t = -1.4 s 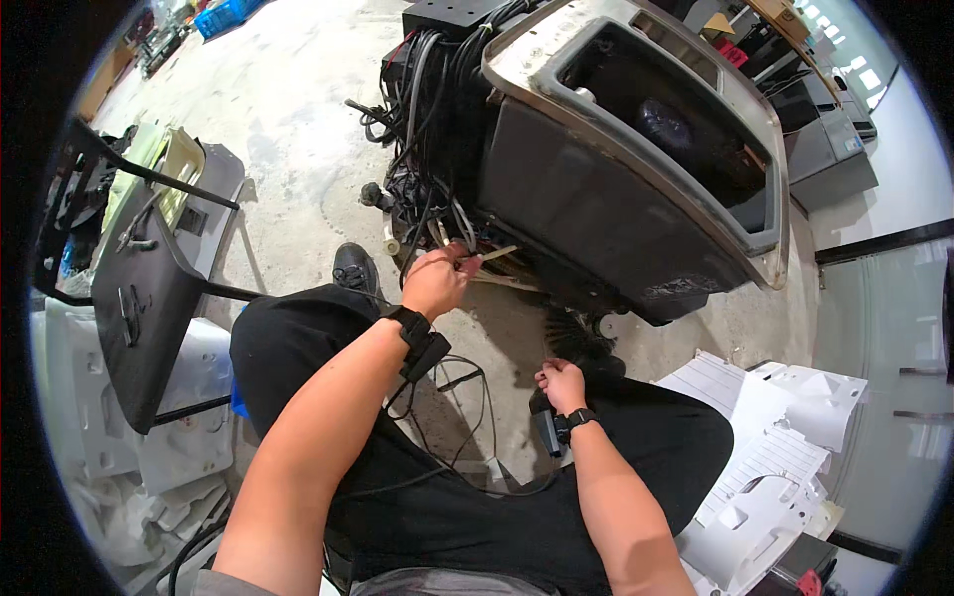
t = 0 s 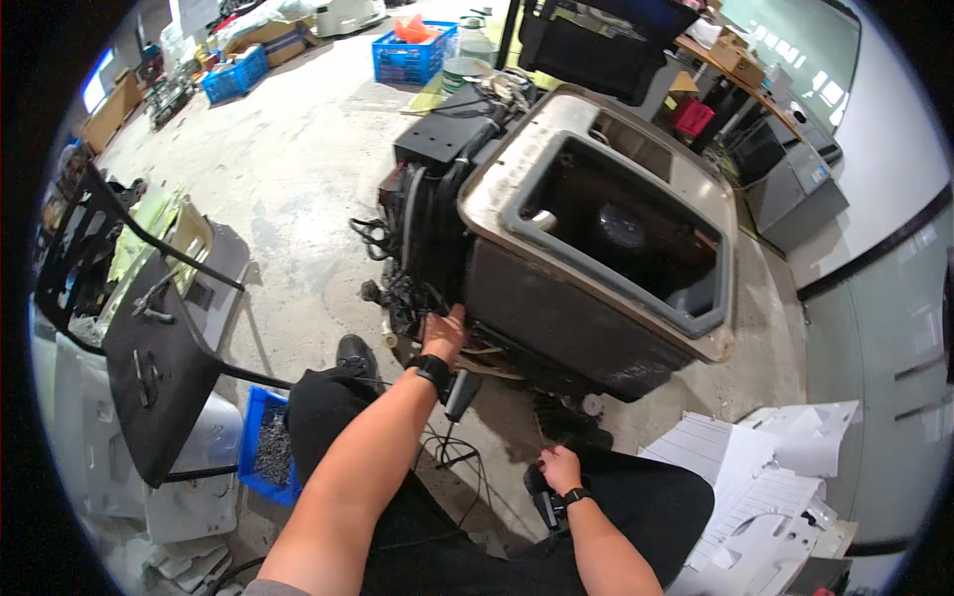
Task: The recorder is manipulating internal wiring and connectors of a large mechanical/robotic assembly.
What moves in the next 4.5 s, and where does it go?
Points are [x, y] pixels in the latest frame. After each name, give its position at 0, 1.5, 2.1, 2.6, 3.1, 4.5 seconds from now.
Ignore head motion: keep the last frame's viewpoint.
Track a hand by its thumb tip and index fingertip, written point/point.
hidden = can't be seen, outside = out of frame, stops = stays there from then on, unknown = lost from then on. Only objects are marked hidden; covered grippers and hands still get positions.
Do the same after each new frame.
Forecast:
large black and grey robot assembly: [552, 253] [551, 252] [542, 251] [539, 261] [542, 257] [576, 243]
long thin hex key: hidden [611, 327] [603, 299] [624, 276] [606, 282] hidden
left hand: [451, 345]/[448, 323] [407, 261]/[397, 230] [413, 251]/[406, 232] [420, 247]/[415, 229] [417, 245]/[412, 225] [532, 306]/[516, 267]
right hand: [544, 453]/[543, 457] [626, 346]/[625, 341] [631, 319]/[632, 316] [650, 306]/[649, 296] [635, 311]/[632, 304] [723, 280]/[717, 266]

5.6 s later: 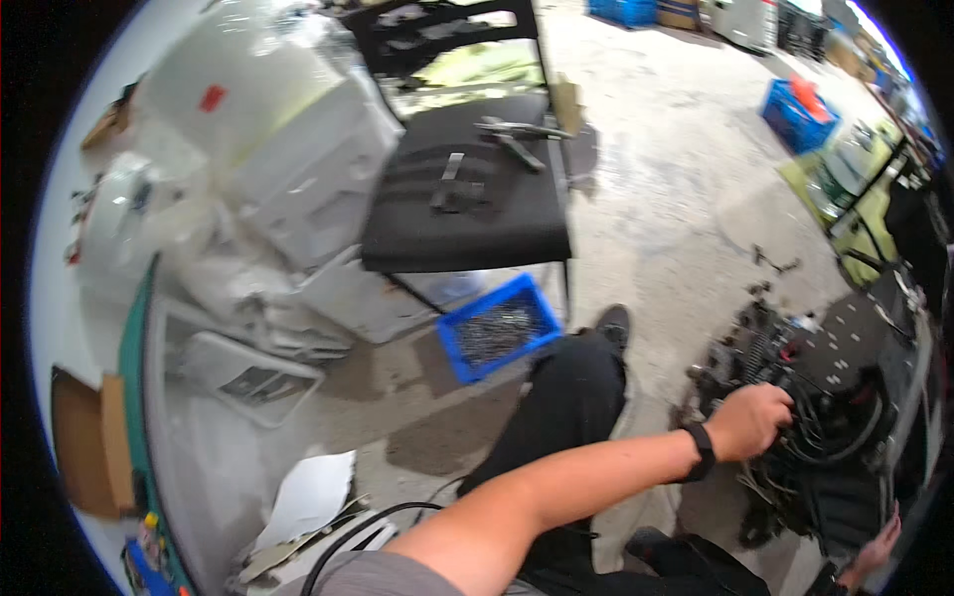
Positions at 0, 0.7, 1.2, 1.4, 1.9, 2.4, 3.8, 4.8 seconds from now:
large black and grey robot assembly: [812, 402] [850, 392] [847, 379] [844, 381] [845, 380] [847, 382] [844, 390] [846, 397]
left hand: [772, 424]/[784, 421] [830, 398]/[825, 390] [824, 413]/[827, 390] [825, 436]/[828, 391] [829, 452]/[834, 394] [823, 452]/[832, 393] [823, 442]/[834, 384] [820, 442]/[834, 385]
right hand: [892, 522]/[897, 508] [886, 534]/[887, 525] stops

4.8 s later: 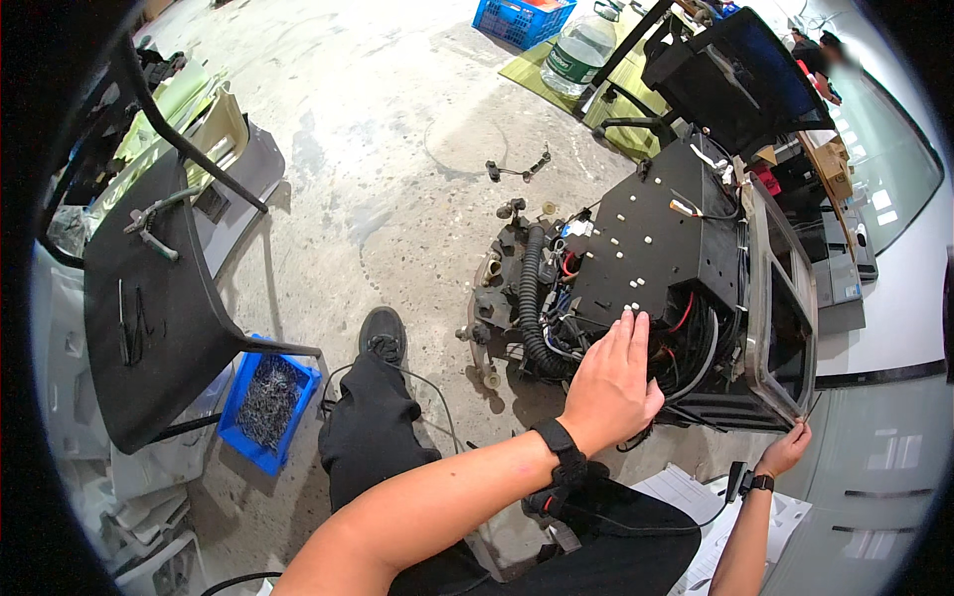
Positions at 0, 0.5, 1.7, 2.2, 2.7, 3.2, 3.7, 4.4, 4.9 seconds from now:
large black and grey robot assembly: [663, 291] [664, 287] [717, 315] [719, 312] [715, 297] [702, 288] [684, 276] [654, 293] [647, 307]
long thin hex key: [812, 408] hidden hidden hidden [790, 412] [800, 409] [812, 337] [800, 321] [789, 306]
left hand: [651, 380]/[641, 315] [650, 382]/[640, 316] [699, 254]/[663, 223] [682, 255]/[658, 219] [684, 127]/[665, 135] [682, 128]/[666, 137] [658, 115]/[641, 121] [613, 138]/[594, 130] [599, 184]/[572, 168]

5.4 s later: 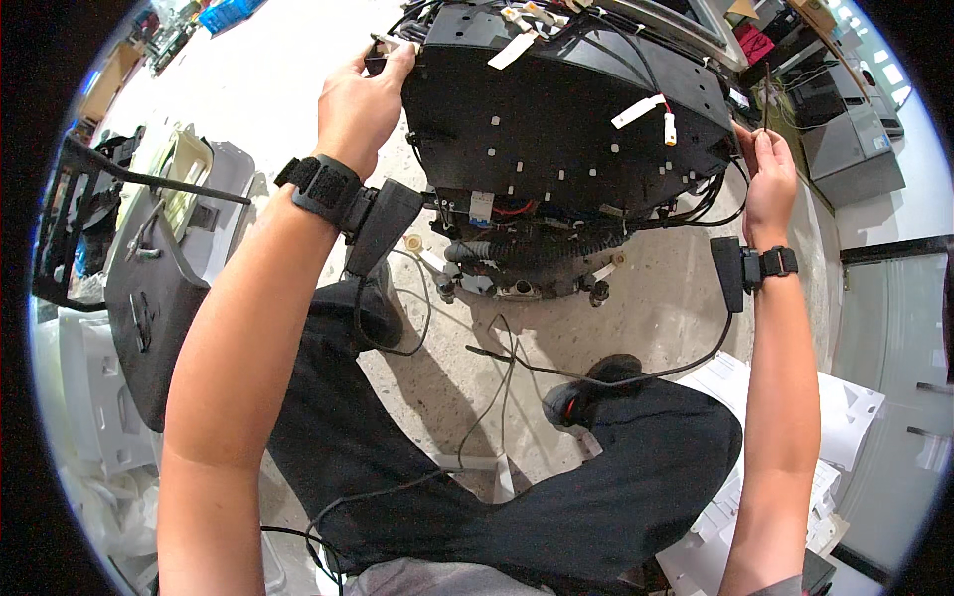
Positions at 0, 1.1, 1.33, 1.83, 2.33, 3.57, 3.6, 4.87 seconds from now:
long thin hex key: [766, 101] [755, 229] [671, 269] [552, 322] [529, 305] [534, 314] [533, 316] [550, 307]
left hand: [409, 53]/[398, 56] [352, 178]/[361, 161] [366, 165]/[380, 150] [367, 121]/[378, 107] [385, 109]/[400, 97] [373, 114]/[388, 102] stops
right hand: [764, 132]/[747, 128] [746, 262]/[738, 250] [644, 301]/[640, 292] [567, 330]/[565, 342] [539, 315]/[542, 323] [548, 315]/[555, 318] [552, 319]/[559, 323] [556, 315]/[554, 322]

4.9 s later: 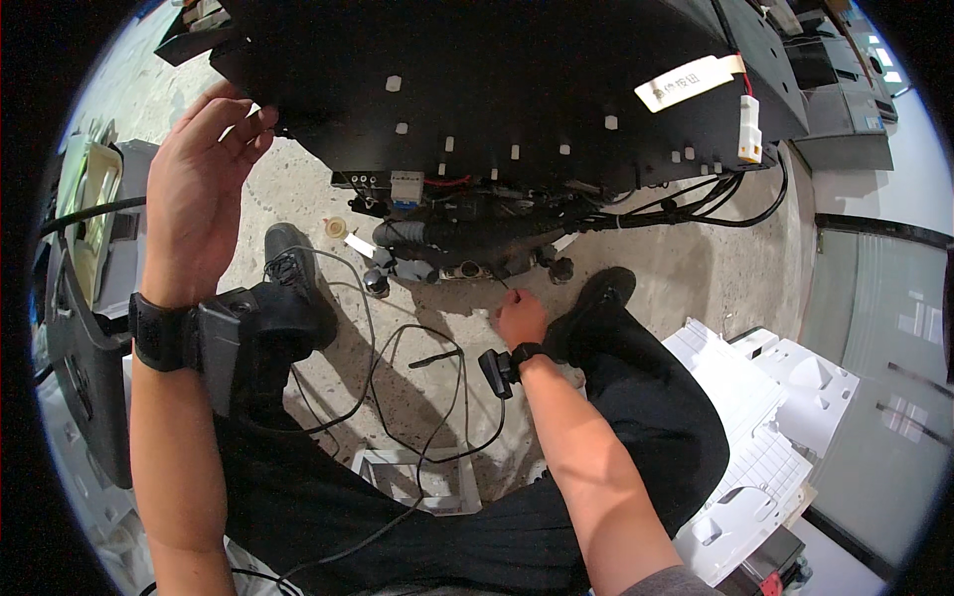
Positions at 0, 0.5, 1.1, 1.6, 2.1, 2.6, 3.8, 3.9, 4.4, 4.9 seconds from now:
long thin hex key: [504, 285] [503, 283] [507, 283] [417, 290] [166, 320] [51, 343] [90, 366] [86, 366] hidden hidden
black hex key: hidden hidden hidden hidden hidden hidden hidden [91, 368] [148, 364] [400, 340]
left hand: [227, 103]/[250, 82] [226, 101]/[255, 77] [222, 99]/[251, 74] [264, 174]/[275, 148] [149, 349]/[152, 326] unknown
right hand: [510, 293]/[509, 299] [512, 288]/[514, 294] [512, 292]/[515, 294] [494, 279]/[498, 290] [197, 309]/[212, 309] [268, 297]/[275, 300] [354, 300]/[359, 302] [350, 303]/[355, 306] [250, 395]/[255, 377] [394, 381]/[404, 330]

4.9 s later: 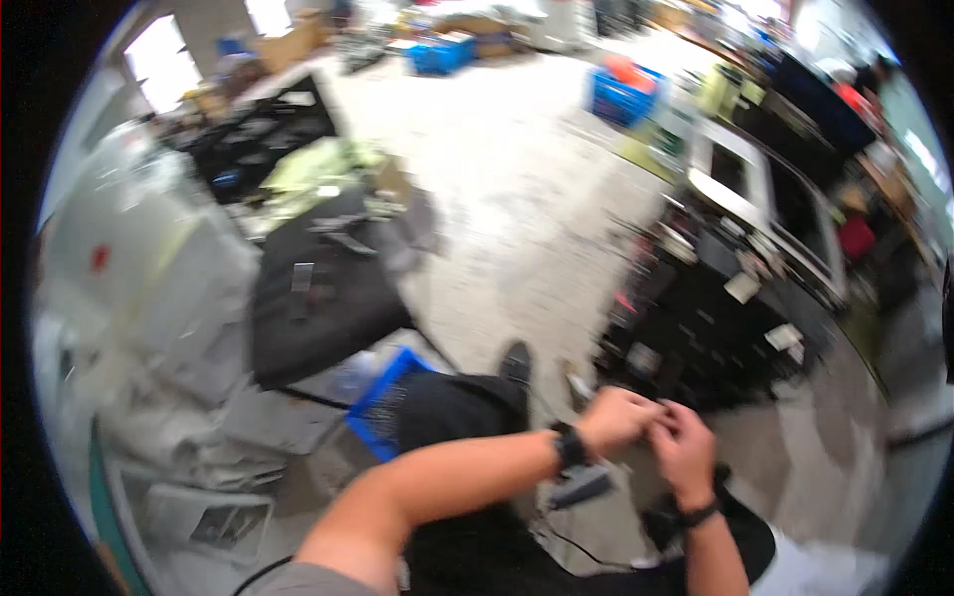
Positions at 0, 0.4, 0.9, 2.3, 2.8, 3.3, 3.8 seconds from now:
black hex key: [660, 410] [656, 440] [652, 451] hidden hidden hidden hidden
left hand: [662, 410]/[659, 421] [656, 424]/[647, 431] [641, 365]/[636, 359] [634, 358]/[627, 353] [635, 356]/[629, 350] [639, 364]/[636, 356] [643, 367]/[639, 358]
right hand: [656, 423]/[664, 406] [663, 454]/[662, 448] [661, 458]/[662, 464] [659, 444]/[665, 446] [661, 439]/[664, 443] [650, 447]/[658, 450] [658, 434]/[662, 438]

